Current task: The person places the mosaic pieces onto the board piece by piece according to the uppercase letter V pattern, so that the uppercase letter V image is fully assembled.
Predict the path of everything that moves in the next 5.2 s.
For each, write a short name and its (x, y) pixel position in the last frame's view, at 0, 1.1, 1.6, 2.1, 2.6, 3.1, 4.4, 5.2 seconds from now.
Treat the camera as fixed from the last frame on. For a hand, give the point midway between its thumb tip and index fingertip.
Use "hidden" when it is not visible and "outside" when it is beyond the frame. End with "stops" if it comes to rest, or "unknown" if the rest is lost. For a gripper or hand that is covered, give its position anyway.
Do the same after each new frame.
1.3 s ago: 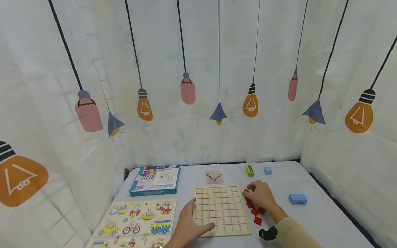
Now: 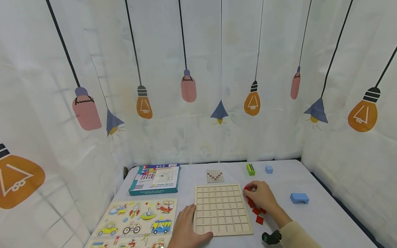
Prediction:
red square mosaic tile: (248, 189) (233, 202) (226, 211) (222, 217) stops
right hand: (240, 192) (224, 207) (216, 216) (213, 222) (212, 223) (216, 216) (242, 195) (243, 199)

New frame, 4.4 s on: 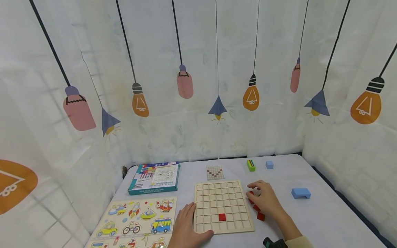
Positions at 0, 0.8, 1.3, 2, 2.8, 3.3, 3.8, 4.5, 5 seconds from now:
red square mosaic tile: (251, 194) (250, 194) (249, 191) (239, 196) (221, 204) (215, 205) (214, 208) stops
right hand: (242, 192) (244, 196) (242, 195) (231, 201) (213, 208) (207, 209) (205, 213) (209, 208) (218, 202)

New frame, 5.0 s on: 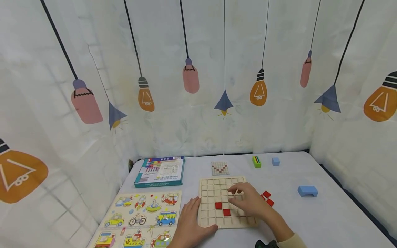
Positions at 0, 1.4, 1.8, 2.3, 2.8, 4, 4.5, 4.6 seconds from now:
red square mosaic tile: (267, 194) (267, 194) (267, 194) (266, 193) (264, 191) (236, 191) (225, 194) (223, 195)
right hand: (222, 198) (258, 194) (260, 196) (260, 196) (258, 194) (229, 194) (217, 197) (215, 198)

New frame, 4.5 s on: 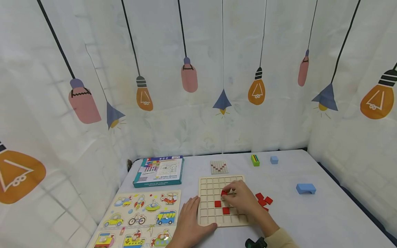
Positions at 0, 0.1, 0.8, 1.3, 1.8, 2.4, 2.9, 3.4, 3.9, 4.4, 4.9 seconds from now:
red square mosaic tile: (224, 193) (222, 194) (210, 196) stops
right hand: (216, 196) (214, 197) (202, 199) (202, 199) (203, 199) (211, 199) (221, 201) (232, 203) (246, 205) (255, 212) (259, 214)

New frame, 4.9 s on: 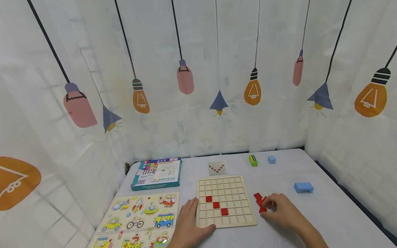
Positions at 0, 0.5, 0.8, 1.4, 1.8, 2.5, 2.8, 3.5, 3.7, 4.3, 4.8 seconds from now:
red square mosaic tile: (263, 210) (261, 209) (256, 208) (242, 204) (231, 198) (215, 192) (209, 190) (202, 192) stops
right hand: (257, 214) (255, 215) (250, 213) (235, 208) (224, 202) (208, 196) (201, 194) (194, 195) (194, 196) (195, 194) (203, 198)

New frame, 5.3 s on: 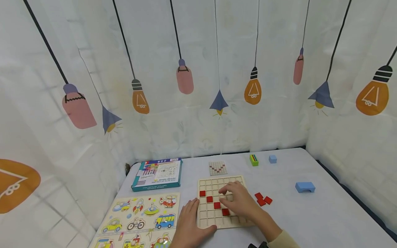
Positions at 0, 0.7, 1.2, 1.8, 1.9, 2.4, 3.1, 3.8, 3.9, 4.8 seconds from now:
red square mosaic tile: (267, 200) (267, 200) (267, 200) (267, 200) (267, 200) (268, 200) (268, 198) (253, 197) (250, 197) (233, 202)
right hand: (213, 198) (225, 200) (238, 199) (249, 199) (253, 200) (261, 202) (262, 202) (247, 200) (244, 200) (226, 206)

